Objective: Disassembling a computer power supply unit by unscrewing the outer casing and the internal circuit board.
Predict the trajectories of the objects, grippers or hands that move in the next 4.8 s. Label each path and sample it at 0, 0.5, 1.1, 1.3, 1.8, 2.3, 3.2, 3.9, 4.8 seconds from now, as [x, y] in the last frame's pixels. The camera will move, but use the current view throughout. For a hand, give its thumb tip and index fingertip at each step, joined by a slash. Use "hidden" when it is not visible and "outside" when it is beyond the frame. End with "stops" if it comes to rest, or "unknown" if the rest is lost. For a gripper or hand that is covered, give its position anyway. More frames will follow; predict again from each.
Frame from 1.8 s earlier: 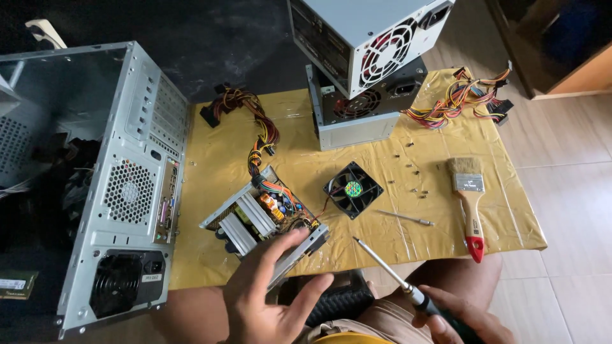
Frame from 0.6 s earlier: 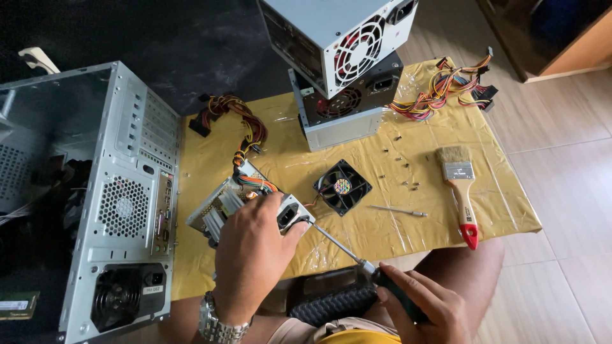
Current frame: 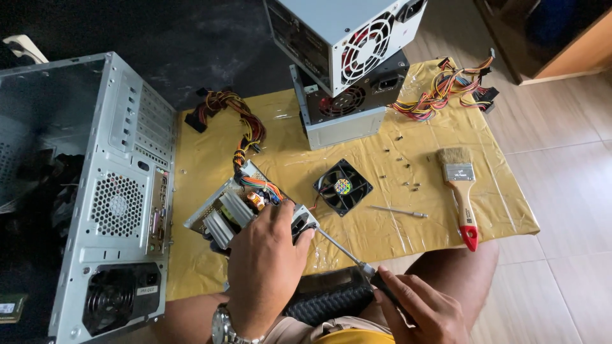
open power supply with exposed circuit board: [239, 210] [248, 224] stops
right hand: [382, 294]/[384, 271] [382, 293]/[381, 277] [370, 302]/[379, 283] [378, 292]/[369, 282] [379, 293]/[378, 277] [376, 300]/[380, 275] [380, 292]/[375, 286] [369, 302]/[373, 290] [368, 300]/[384, 281]

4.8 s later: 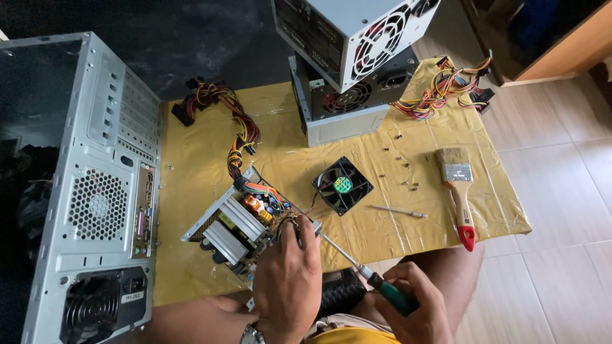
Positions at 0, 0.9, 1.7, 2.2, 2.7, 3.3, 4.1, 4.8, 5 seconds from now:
screwdriver with green and black handle: [365, 272] [364, 274] [367, 268] [365, 272] [369, 269] [366, 267] [448, 173] [461, 158] [401, 153]
left hand: [309, 240]/[298, 217] [308, 241]/[299, 217] [305, 249]/[297, 216] [305, 249]/[297, 217] [298, 251]/[297, 210] [296, 254]/[301, 216] [291, 257]/[279, 236] [289, 256]/[282, 243] [288, 263]/[277, 246]
right hand: [368, 300]/[383, 281] [370, 300]/[378, 280] [374, 293]/[385, 277] [372, 293]/[379, 271] [372, 288]/[384, 276] [376, 287]/[381, 274] [450, 179]/[460, 169] [455, 164]/[451, 148] [412, 155]/[403, 142]

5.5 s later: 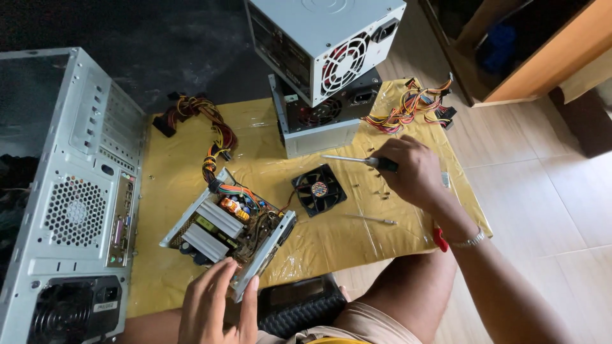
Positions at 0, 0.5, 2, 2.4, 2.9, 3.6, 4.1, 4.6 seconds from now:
screwdriver with green and black handle: [372, 161] [393, 288] [360, 298] [343, 283] [339, 279] [337, 278] [340, 273] [344, 287]
left hand: [255, 284]/[234, 268] [351, 322]/[349, 306] [302, 263]/[314, 258] [294, 259]/[303, 242] [308, 268]/[308, 249] [277, 279]/[265, 233] [271, 301]/[273, 250] [266, 278]/[272, 253]
right hand: [379, 167]/[374, 161] [356, 315]/[351, 320] [366, 316]/[370, 289] [353, 304]/[353, 280] [348, 302]/[352, 279] [356, 295]/[352, 283] [354, 300]/[356, 284] [367, 300]/[359, 295]

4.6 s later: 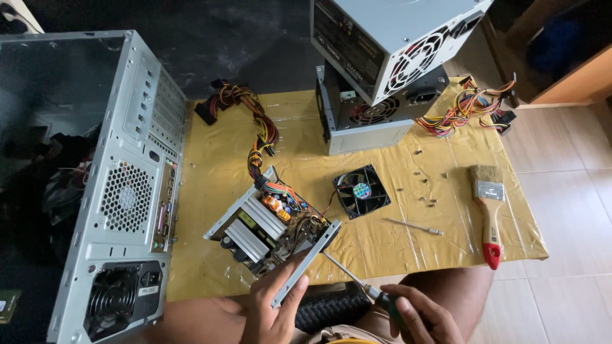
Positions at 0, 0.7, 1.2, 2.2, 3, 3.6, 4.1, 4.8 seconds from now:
left hand: [304, 280]/[310, 255] [308, 280]/[319, 262] [308, 278]/[317, 258] [309, 281]/[319, 259] [310, 281]/[319, 263] [310, 281]/[320, 261] [310, 280]/[318, 267] [311, 280]/[320, 269]
right hand: [396, 308]/[386, 301] [390, 317]/[402, 298] [395, 306]/[389, 303] [382, 311]/[393, 293] [374, 307]/[389, 284] [391, 309]/[397, 291] [383, 305]/[390, 289] [381, 314]/[394, 293]

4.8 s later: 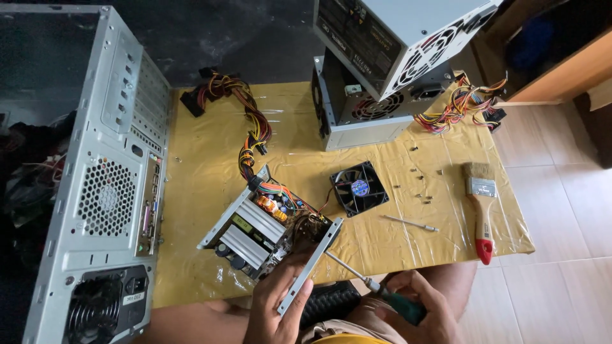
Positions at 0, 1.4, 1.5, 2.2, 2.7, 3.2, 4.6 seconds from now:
screwdriver with green and black handle: [372, 285] [371, 285] [373, 282] [395, 279] [423, 259] [480, 196] [449, 203]
left hand: [312, 283]/[321, 271] [310, 283]/[319, 268] [309, 284]/[317, 270] [307, 286]/[313, 259] [278, 308]/[291, 283] [285, 300]/[290, 285] [274, 309]/[268, 289]
right hand: [377, 312]/[390, 289] [379, 306]/[387, 292] [379, 305]/[390, 289] [404, 296]/[404, 286] [440, 277]/[438, 257] [476, 223]/[489, 202] [372, 214]/[388, 199]

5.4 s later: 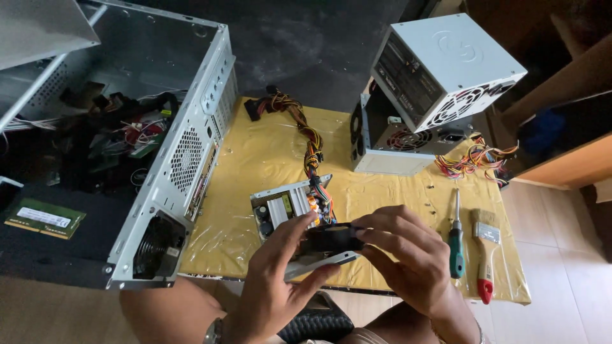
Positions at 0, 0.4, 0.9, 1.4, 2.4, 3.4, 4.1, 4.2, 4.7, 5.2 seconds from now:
open power supply with exposed circuit board: [290, 215] [301, 220] [301, 220] [294, 228] [312, 220] stops
screwdriver with green and black handle: [456, 234] [456, 234] [456, 234] [456, 234] [456, 234] [528, 266] [479, 212] [499, 223] [422, 296] [425, 303]
small black cooling fan: [331, 238] [337, 222] [302, 251] [300, 254] [320, 253] stops
left hand: [335, 270]/[315, 217] [325, 240]/[321, 221] [284, 272]/[283, 237] [280, 276]/[285, 248] [324, 267]/[315, 250] [427, 311]/[425, 300] [388, 315]/[387, 305] [386, 314]/[387, 305] [393, 326]/[402, 318] [373, 299]/[378, 288]
right hand: [354, 249]/[361, 235] [358, 249]/[362, 202] [330, 259]/[318, 232] [327, 252]/[310, 243] [454, 231]/[468, 234] [487, 281]/[493, 265] [454, 224]/[472, 222] [459, 232]/[479, 234] [391, 334]/[399, 303] [404, 340]/[393, 308]

